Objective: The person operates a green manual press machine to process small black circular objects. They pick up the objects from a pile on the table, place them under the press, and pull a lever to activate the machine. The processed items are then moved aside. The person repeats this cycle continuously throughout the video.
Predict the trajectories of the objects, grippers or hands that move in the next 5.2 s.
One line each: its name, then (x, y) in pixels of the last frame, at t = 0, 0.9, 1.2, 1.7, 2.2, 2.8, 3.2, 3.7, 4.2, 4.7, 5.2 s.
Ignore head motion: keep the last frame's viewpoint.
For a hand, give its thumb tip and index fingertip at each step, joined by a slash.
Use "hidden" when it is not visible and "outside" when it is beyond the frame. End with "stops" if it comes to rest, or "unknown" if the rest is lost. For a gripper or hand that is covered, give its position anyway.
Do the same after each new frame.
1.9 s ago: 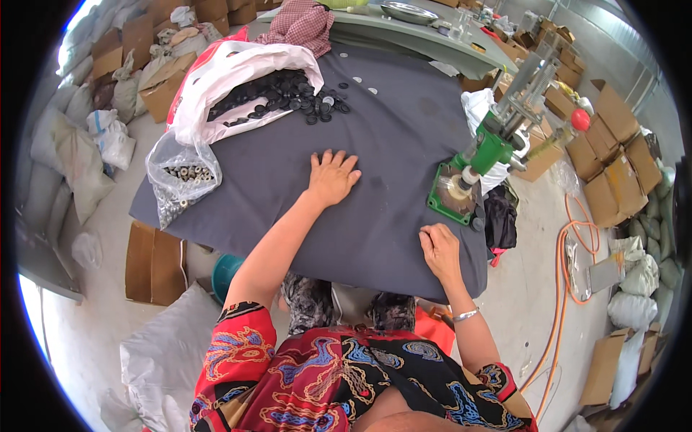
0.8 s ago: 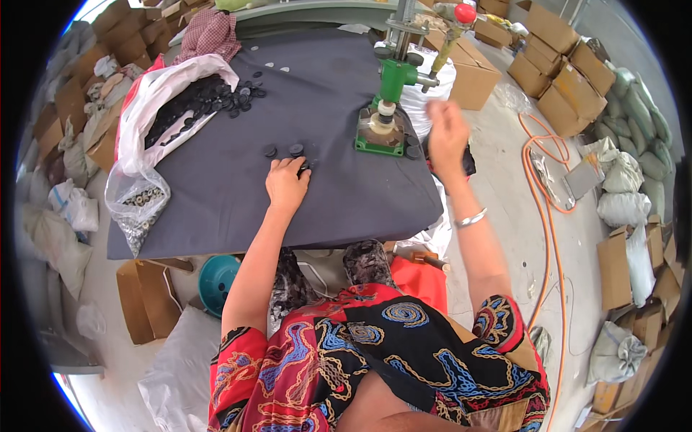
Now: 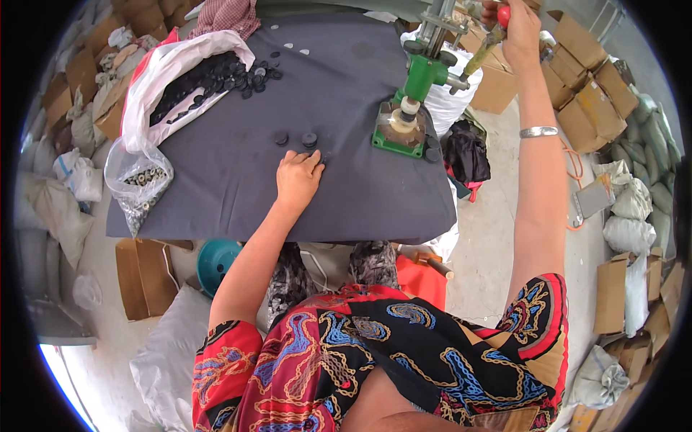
press lever with red knob: (490, 41) (487, 46) (487, 46) (492, 53) (465, 137) (463, 129) (471, 113) (493, 58) (493, 57) (471, 118) (491, 108)
black round cap: (320, 160) (334, 154) (391, 125) (401, 119) hidden hidden hidden hidden hidden hidden hidden
black round cap: (309, 139) (309, 139) (309, 139) (309, 139) (309, 139) (319, 142) (325, 144) (381, 127) (403, 113) (390, 119) hidden
left hand: (321, 167)/(318, 151) (337, 162)/(334, 142) (394, 134)/(387, 107) (404, 125)/(396, 95) (381, 129)/(377, 102) (318, 146)/(317, 132) (327, 149)/(327, 127) (385, 135)/(375, 100) (407, 124)/(393, 88) (396, 129)/(381, 92) (305, 139)/(293, 128)
right hand: outside (511, 4)/(496, 10) outside/(499, 8) (519, 9)/(507, 16) (457, 165)/(459, 169) (447, 158)/(453, 163) (467, 128)/(466, 138) (515, 15)/(502, 23) (520, 15)/(505, 24) (481, 135)/(472, 145) (501, 103)/(496, 107)

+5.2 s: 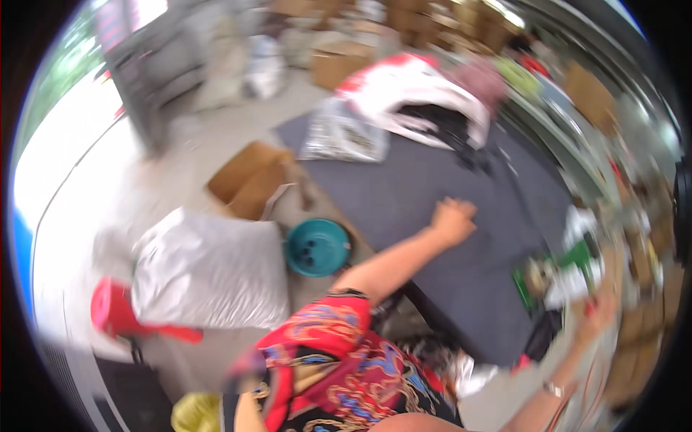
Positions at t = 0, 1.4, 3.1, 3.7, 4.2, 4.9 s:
press lever with red knob: (588, 297) (619, 253) stops
black round cap: hidden (506, 247) (490, 265) hidden hidden hidden
left hand: (469, 225)/(468, 211) (500, 253)/(515, 228) (489, 269)/(496, 256) (485, 273)/(492, 265) (486, 274)/(492, 269) unknown
right hand: (598, 296)/(593, 297) (647, 228)/(637, 228) (637, 242)/(635, 236) (541, 258)/(543, 252) (538, 298)/(541, 295) (534, 282)/(539, 281)

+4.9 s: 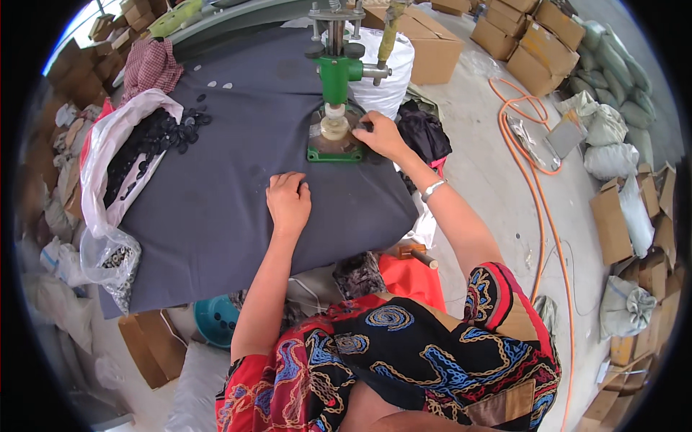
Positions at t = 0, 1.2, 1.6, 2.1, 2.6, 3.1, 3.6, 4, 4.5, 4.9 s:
clear plastic bag of metal rings: (110, 262) (110, 262) (110, 262) (110, 262) (110, 262) (110, 273) (96, 266) (108, 278) stops
right hand: (355, 132)/(361, 123) (361, 76)/(363, 72) (335, 79)/(332, 76) (317, 85)/(320, 88) (361, 113)/(362, 107) (320, 181)/(325, 184) (252, 209)/(260, 210) (170, 230)/(174, 228) (186, 124)/(191, 118) (199, 101)/(207, 89)

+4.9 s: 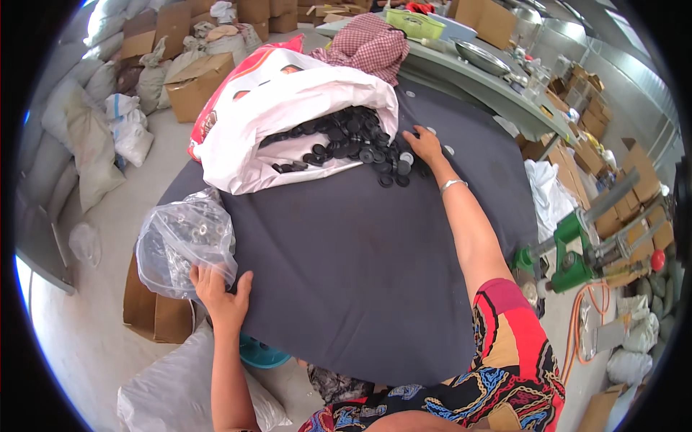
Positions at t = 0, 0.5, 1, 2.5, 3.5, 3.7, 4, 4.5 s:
white and red sack: (290, 117) (290, 117) (284, 110) (304, 132) (303, 128) (297, 130) stops
pile of black round caps: (373, 149) (365, 184) (371, 183) (358, 192) (380, 222) (372, 222) (382, 223) (371, 227)
left hand: (243, 270)/(229, 272) (259, 256)/(239, 239) (240, 161)/(212, 151) (229, 158)/(223, 145) (243, 163)/(236, 148) (245, 163)/(236, 149) (246, 162)/(238, 148) (253, 162)/(243, 147)
right hand: (403, 133)/(412, 126) (374, 196)/(379, 185) (364, 104)/(378, 86) (312, 128)/(315, 110) (349, 140)/(354, 120) (337, 142)/(338, 119) (372, 187)/(372, 172) (272, 164)/(265, 134)

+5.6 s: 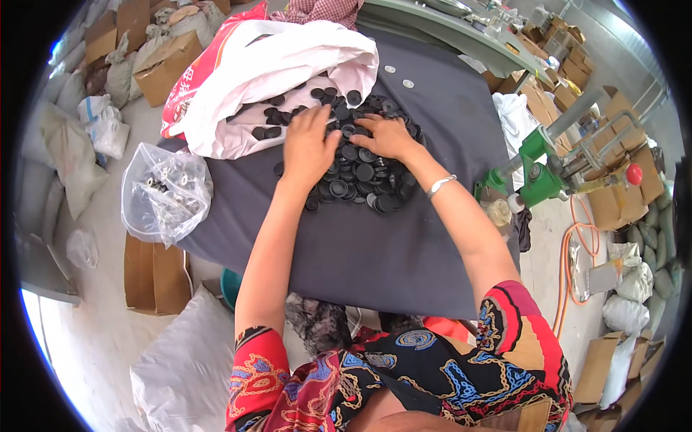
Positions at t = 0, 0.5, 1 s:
pile of black round caps: (357, 160) (363, 164) (380, 187)
left hand: (334, 132)/(327, 107) (356, 196)/(354, 167) (332, 202)/(319, 165)
right hand: (353, 139)/(359, 121) (372, 204)/(369, 168) (437, 221)/(432, 203)

